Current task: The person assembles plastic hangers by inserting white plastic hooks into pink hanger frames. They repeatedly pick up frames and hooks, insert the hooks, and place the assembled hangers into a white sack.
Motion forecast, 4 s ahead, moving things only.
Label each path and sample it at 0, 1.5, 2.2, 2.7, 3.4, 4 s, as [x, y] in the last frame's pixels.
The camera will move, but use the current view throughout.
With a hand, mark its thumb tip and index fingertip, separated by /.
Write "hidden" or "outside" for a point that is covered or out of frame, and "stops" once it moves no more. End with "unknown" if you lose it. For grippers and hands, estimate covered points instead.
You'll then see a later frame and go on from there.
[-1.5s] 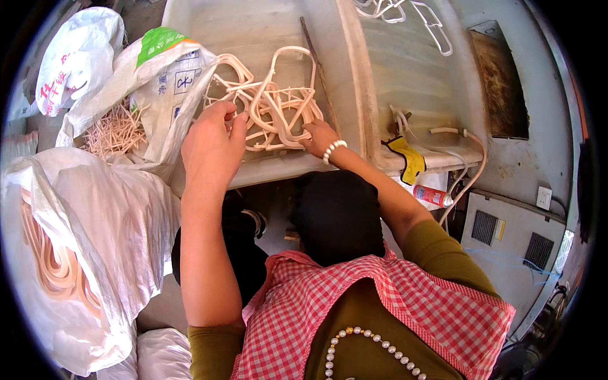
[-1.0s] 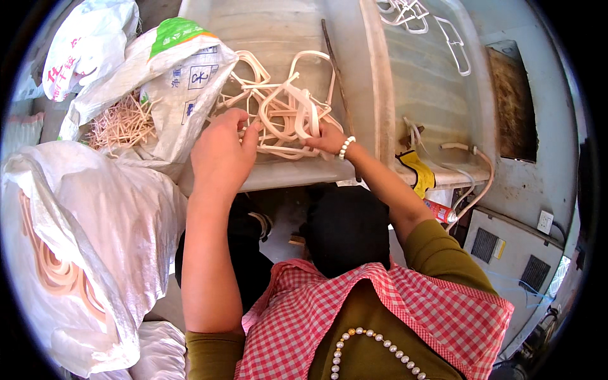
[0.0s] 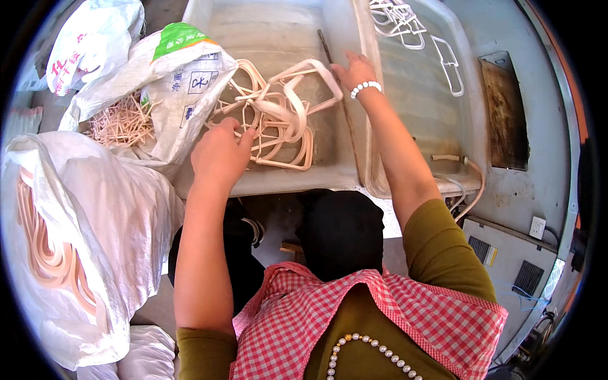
bunch of pink hanger frames: [302, 93] [318, 96] [280, 189] [255, 188] [221, 197] [194, 144]
pair of pink hanger frames: hidden hidden hidden [311, 151] [348, 157] [367, 135]
thin white plastic hook piece: hidden hidden hidden hidden [343, 131] [376, 82]
thin white plastic hook piece: hidden hidden [321, 99] [339, 124] hidden hidden
left hand: [248, 133]/[233, 129] [231, 81]/[263, 100] [306, 196]/[312, 186] [260, 227]/[276, 208] [141, 186]/[171, 160] [171, 98]/[184, 94]
right hand: [328, 67]/[343, 64] [347, 130]/[333, 93] [336, 106]/[329, 68] [349, 142]/[321, 108] [399, 176]/[359, 154] [403, 135]/[392, 134]

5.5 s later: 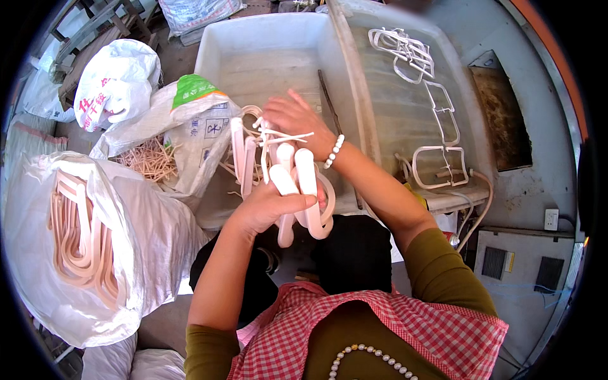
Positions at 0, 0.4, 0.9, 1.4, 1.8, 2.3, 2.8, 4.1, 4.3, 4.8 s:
bunch of pink hanger frames: [285, 185] [282, 184] [267, 189] [268, 170] [270, 167] [269, 169] [267, 168] [266, 161] [272, 163] [272, 182]
thin white plastic hook piece: [280, 136] [294, 129] [304, 98] [341, 103] [287, 85] [322, 105] [331, 159] [331, 139] [344, 131] [251, 57]
thin white plastic hook piece: hidden hidden [284, 100] [292, 95] [272, 92] [294, 100] [314, 107] [284, 90] [297, 96] [273, 126]
left hand: [315, 199]/[317, 178] [318, 212]/[319, 190] [297, 231]/[301, 218] [310, 212]/[308, 199] [313, 213]/[313, 202] [304, 220]/[308, 206] [305, 218]/[306, 204] [312, 207]/[312, 194] [317, 211]/[316, 199] [319, 211]/[320, 198]
right hand: [273, 134]/[264, 117] [267, 123]/[264, 114] [281, 115]/[278, 125] [301, 107]/[326, 74] [325, 131]/[343, 79] [325, 111]/[324, 104] [329, 152]/[328, 164] [333, 151]/[331, 131] [342, 140]/[336, 137] [247, 75]/[238, 55]

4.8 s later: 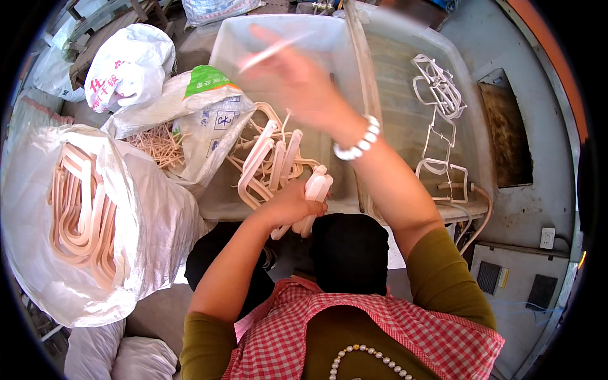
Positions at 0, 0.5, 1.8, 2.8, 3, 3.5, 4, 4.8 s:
bunch of pink hanger frames: [280, 176] [285, 170] [274, 164] [273, 166] [264, 162] [261, 158] [262, 157] [270, 156]
thin white plastic hook piece: [271, 52] [205, 129] stops
thin white plastic hook piece: [286, 122] [324, 108] [331, 125] [322, 130] [327, 151] [310, 142] [307, 131] [331, 136]
left hand: [325, 208]/[327, 196] [315, 229]/[321, 219] [309, 211]/[312, 196] [311, 216]/[317, 203] [296, 208]/[302, 196] [295, 199]/[299, 188] [302, 201]/[307, 187] [311, 205]/[310, 191]
right hand: [272, 66]/[263, 47] [337, 110]/[321, 89] [332, 133]/[340, 110] [325, 135]/[332, 115] [328, 141]/[334, 156] [313, 139]/[318, 162] [325, 137]/[315, 121] [332, 123]/[330, 134]

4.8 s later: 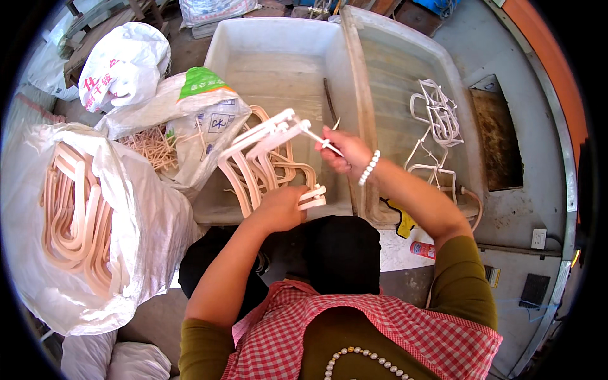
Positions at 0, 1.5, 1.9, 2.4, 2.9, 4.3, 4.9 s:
bunch of pink hanger frames: [264, 161] [230, 165] [232, 164] [238, 162] [230, 163] [242, 172] [264, 170]
pair of pink hanger frames: [293, 171] [299, 161] [295, 116] [329, 123] [361, 109] [369, 106] [361, 108]
thin white plastic hook piece: hidden hidden [309, 127] [321, 111] [342, 59] [302, 107] [299, 70]
left hand: [305, 211]/[304, 197] [253, 154]/[249, 150] [255, 154]/[251, 149] [255, 147]/[255, 140] [248, 144]/[247, 135] [263, 160]/[270, 142] [284, 148]/[284, 139]
right hand: [327, 130]/[325, 141] [309, 164]/[306, 168] [337, 147]/[335, 144] [361, 120]/[354, 114] [438, 103]/[415, 97] [402, 118]/[398, 109] [338, 93]/[340, 88]

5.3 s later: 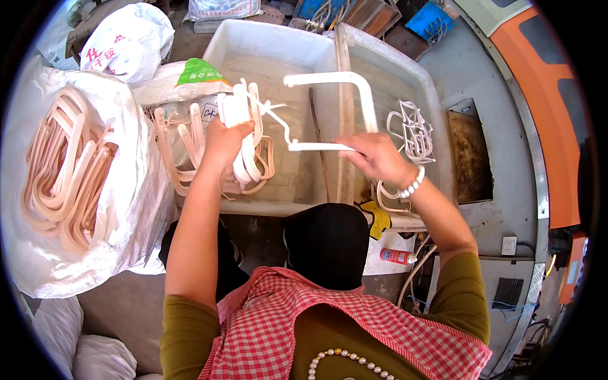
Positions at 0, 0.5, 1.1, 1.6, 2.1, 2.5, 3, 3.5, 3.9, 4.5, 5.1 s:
bunch of pink hanger frames: [223, 142] [264, 151] [245, 153] [252, 155] [277, 158] [275, 154] [249, 155] [249, 162] [266, 184] [252, 179] [256, 197]
pair of pink hanger frames: [342, 109] [318, 98] [313, 128] [325, 130] [303, 148] hidden hidden hidden hidden hidden hidden
thin white plastic hook piece: [268, 107] [300, 59] [291, 95] [311, 61] [277, 93] [292, 109] [333, 99] [186, 123] [186, 123] [186, 123] hidden
left hand: [255, 129]/[252, 123] [279, 132]/[278, 126] [269, 132]/[266, 125] [249, 118]/[274, 114] [258, 123]/[284, 122] [307, 177]/[307, 157] [287, 203]/[287, 188] [275, 150]/[272, 141] [277, 163]/[280, 163] [250, 156]/[257, 160] [164, 175]/[238, 177]
right hand: [348, 135]/[343, 125] [321, 116]/[319, 108] [315, 125]/[314, 121] [385, 116]/[358, 106] [334, 129]/[316, 125] [298, 119]/[296, 94] [328, 91]/[330, 101] [233, 81]/[235, 64] [278, 180]/[265, 174] [316, 178]/[309, 166] [349, 211]/[343, 208]

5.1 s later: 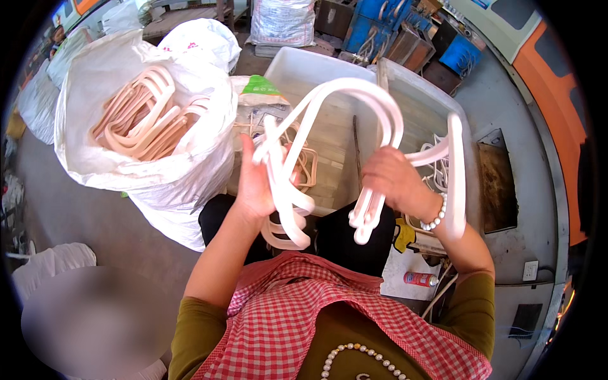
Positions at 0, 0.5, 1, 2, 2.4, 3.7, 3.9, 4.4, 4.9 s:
bunch of pink hanger frames: [304, 166] [314, 188] [303, 192] [330, 170] [152, 65] [187, 122] [187, 122] hidden hidden
left hand: [241, 135]/[294, 149] [256, 171]/[321, 177] [303, 186]/[331, 175] [282, 228]/[264, 183] [187, 188]/[195, 166] [198, 215]/[182, 161] [276, 269]/[283, 224] [312, 210]/[319, 187] [302, 210]/[307, 192]
right hand: [373, 189]/[368, 182] [342, 211]/[333, 203] [351, 201]/[335, 178] [358, 165]/[345, 149] [132, 23]/[131, 28] [222, 83]/[220, 74] [317, 109]/[315, 110] [306, 196]/[302, 185] [289, 202]/[288, 188]

